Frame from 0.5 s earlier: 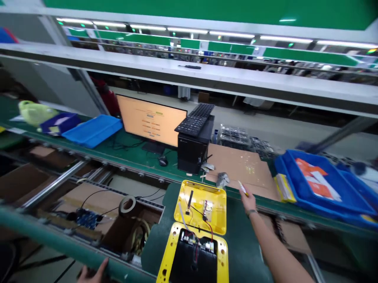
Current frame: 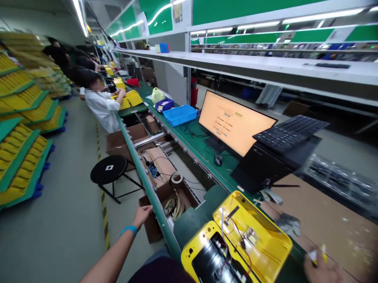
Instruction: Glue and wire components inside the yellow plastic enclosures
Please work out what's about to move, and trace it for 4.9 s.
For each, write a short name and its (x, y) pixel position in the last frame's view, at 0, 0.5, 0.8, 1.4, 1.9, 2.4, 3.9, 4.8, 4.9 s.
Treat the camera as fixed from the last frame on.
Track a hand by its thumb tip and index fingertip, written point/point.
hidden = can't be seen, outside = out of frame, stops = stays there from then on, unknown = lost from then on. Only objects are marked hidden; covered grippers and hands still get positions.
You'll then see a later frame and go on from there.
black tape strip with pale backing: hidden (153, 219) (152, 219) (168, 232) (174, 221) (181, 240) (151, 211) hidden hidden
left hand: (156, 205)/(155, 208) (155, 215)/(154, 219) (156, 215)/(154, 218) (174, 232)/(177, 234) (182, 221)/(181, 229) (192, 247)/(190, 237) (156, 210)/(151, 208) (173, 209)/(170, 201) (189, 216)/(189, 208)

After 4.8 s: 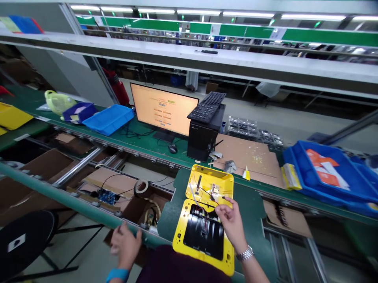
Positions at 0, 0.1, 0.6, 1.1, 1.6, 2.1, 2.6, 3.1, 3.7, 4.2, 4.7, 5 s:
left hand: (147, 218)/(141, 213) (165, 211)/(163, 205) (214, 201)/(215, 202) (214, 196)/(217, 196) (215, 201)/(220, 199) (213, 203)/(217, 202) (212, 206)/(218, 202) (215, 205)/(221, 203) (196, 197)/(201, 195) (201, 200)/(202, 201) (201, 198)/(197, 182) (196, 198)/(196, 196)
right hand: (217, 207)/(225, 199) (220, 206)/(228, 200) (228, 207)/(232, 203) (222, 203)/(228, 199) (221, 205)/(227, 197) (245, 216)/(254, 211) (261, 226)/(275, 226) (262, 226)/(274, 225) (253, 221)/(264, 218) (250, 222)/(259, 217) (248, 221)/(256, 216) (240, 217)/(244, 210)

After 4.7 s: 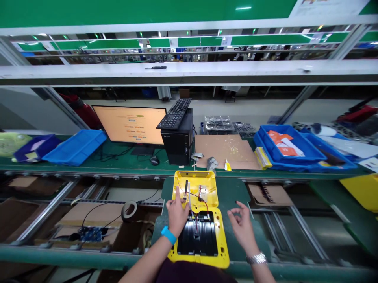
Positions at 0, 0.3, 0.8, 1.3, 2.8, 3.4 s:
left hand: (186, 203)/(180, 188) (182, 204)/(181, 202) (180, 206)/(182, 206) (181, 206)/(180, 205) (183, 209)/(181, 201) (162, 216)/(158, 218)
right hand: (229, 210)/(236, 203) (222, 209)/(226, 201) (181, 203)/(177, 193) (181, 197)/(179, 197) (181, 185)/(183, 183) (234, 215)/(236, 214)

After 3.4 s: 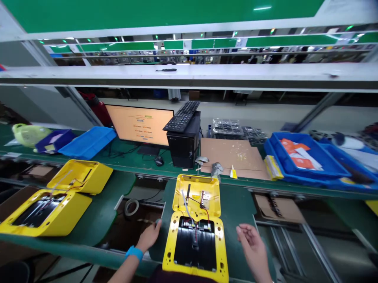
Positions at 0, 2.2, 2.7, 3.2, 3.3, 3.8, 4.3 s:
small glue bottle with yellow label: (233, 172) (233, 172) (233, 171) (243, 182) (245, 191) (244, 223) (232, 217)
open yellow plastic enclosure: (197, 222) (312, 230) stops
open yellow plastic enclosure: (61, 195) (61, 195) (117, 205) (148, 210) (152, 211) (167, 214) (189, 216)
green conveyor pallet: (208, 225) (308, 232) stops
green conveyor pallet: (74, 203) (74, 203) (129, 211) (158, 216) (162, 216) (176, 219) (196, 220)
right hand: (237, 229)/(239, 228) (238, 194)/(240, 189) (232, 175)/(236, 175) (239, 184)/(245, 185) (243, 193)/(247, 193) (249, 217)/(244, 213) (236, 208)/(232, 207)

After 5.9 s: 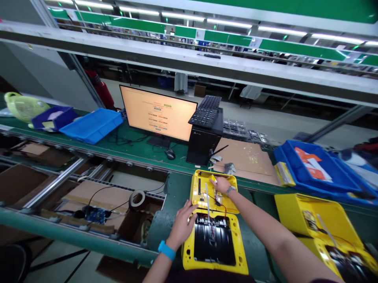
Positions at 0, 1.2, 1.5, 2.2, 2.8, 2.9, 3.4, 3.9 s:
small glue bottle with yellow label: (213, 181) hidden hidden (252, 228) (249, 227) (249, 227) (250, 226) (254, 226)
right hand: (209, 179)/(214, 180) (202, 182)/(209, 182) unknown

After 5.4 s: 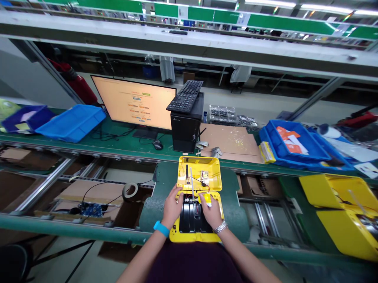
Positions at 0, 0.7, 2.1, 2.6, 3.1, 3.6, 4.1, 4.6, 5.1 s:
small glue bottle with yellow label: (207, 199) (216, 193) hidden (224, 155) (220, 163) stops
black tape strip with pale backing: hidden hidden hidden (126, 247) (125, 240) (142, 242) (133, 225) (143, 240) (147, 240)
left hand: (182, 193)/(183, 188) (185, 193)/(186, 191) (118, 234)/(121, 234) (126, 242)/(130, 243) (129, 235)/(132, 234) (150, 233)/(154, 236) (137, 223)/(138, 218) (154, 232)/(154, 227) (152, 232)/(160, 232)
right hand: (200, 196)/(198, 196) (215, 189)/(207, 190) unknown

